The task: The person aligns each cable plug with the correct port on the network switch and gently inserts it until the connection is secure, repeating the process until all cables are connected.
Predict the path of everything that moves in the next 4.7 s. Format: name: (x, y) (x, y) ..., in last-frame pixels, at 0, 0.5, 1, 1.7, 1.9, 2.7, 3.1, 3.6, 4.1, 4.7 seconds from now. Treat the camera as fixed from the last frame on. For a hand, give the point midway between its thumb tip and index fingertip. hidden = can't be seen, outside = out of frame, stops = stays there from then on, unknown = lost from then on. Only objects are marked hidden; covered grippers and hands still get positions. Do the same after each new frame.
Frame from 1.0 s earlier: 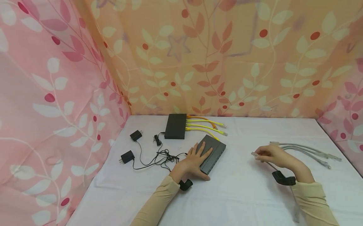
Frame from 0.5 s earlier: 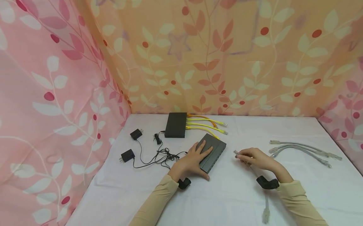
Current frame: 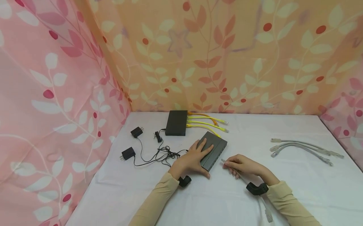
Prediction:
gray ethernet cable: (250, 185) (245, 188) (241, 189) (238, 191) (238, 190) (237, 191) (237, 191) (236, 189) (238, 190) (242, 191)
right hand: (226, 168) (221, 172) (217, 174) (214, 173) (213, 172) (212, 169) (211, 169) (213, 169) (220, 169) (247, 157)

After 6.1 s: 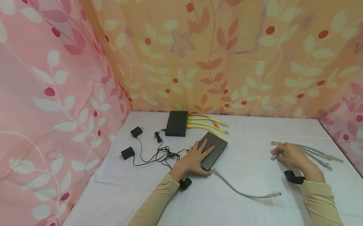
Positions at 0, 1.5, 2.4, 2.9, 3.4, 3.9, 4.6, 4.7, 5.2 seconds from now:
gray ethernet cable: (303, 151) (297, 164) (283, 171) (269, 173) (259, 178) (254, 182) (249, 186) stops
right hand: (277, 159) (272, 155) (252, 154) (242, 158) (232, 162) (226, 164) (220, 167) stops

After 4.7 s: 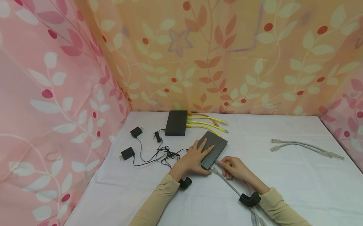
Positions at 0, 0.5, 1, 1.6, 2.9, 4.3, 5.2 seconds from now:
right hand: (219, 166) (218, 166) (219, 166) (219, 166) (218, 165) (226, 165) (250, 152)

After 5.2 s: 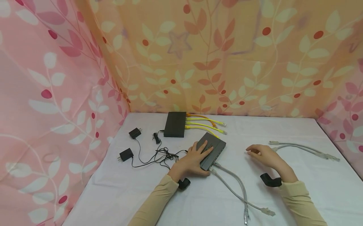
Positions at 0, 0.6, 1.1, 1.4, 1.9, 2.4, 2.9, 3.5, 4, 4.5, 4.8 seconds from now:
gray ethernet cable: (298, 147) (298, 147) (298, 147) (300, 148) (299, 161) (292, 167) (284, 166) (270, 167) (260, 169) (254, 170) (252, 171)
right hand: (248, 153) (268, 150) (273, 152) (273, 152) (269, 150) (265, 151) (260, 152) (250, 151) (241, 154) (236, 154) (234, 155)

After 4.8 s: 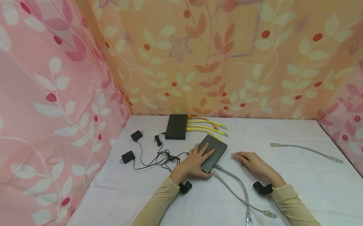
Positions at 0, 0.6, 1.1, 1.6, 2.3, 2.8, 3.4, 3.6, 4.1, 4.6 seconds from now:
gray ethernet cable: (254, 172) (252, 173) (250, 175) (247, 176) (245, 179) stops
right hand: (235, 157) (233, 159) (229, 161) (226, 162) (224, 163) (223, 162) (221, 161) (222, 161) (223, 162) (228, 160)

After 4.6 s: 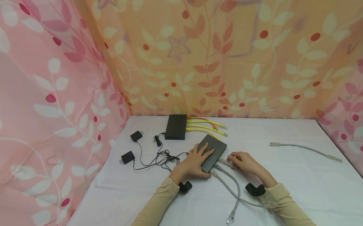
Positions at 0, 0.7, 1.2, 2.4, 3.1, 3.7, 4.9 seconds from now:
gray ethernet cable: (306, 148) (306, 148) (306, 148) (307, 148) (305, 158) (298, 165) (275, 165)
right hand: (228, 160) (242, 152) (260, 145) (277, 146) (272, 146) (268, 142) (247, 148)

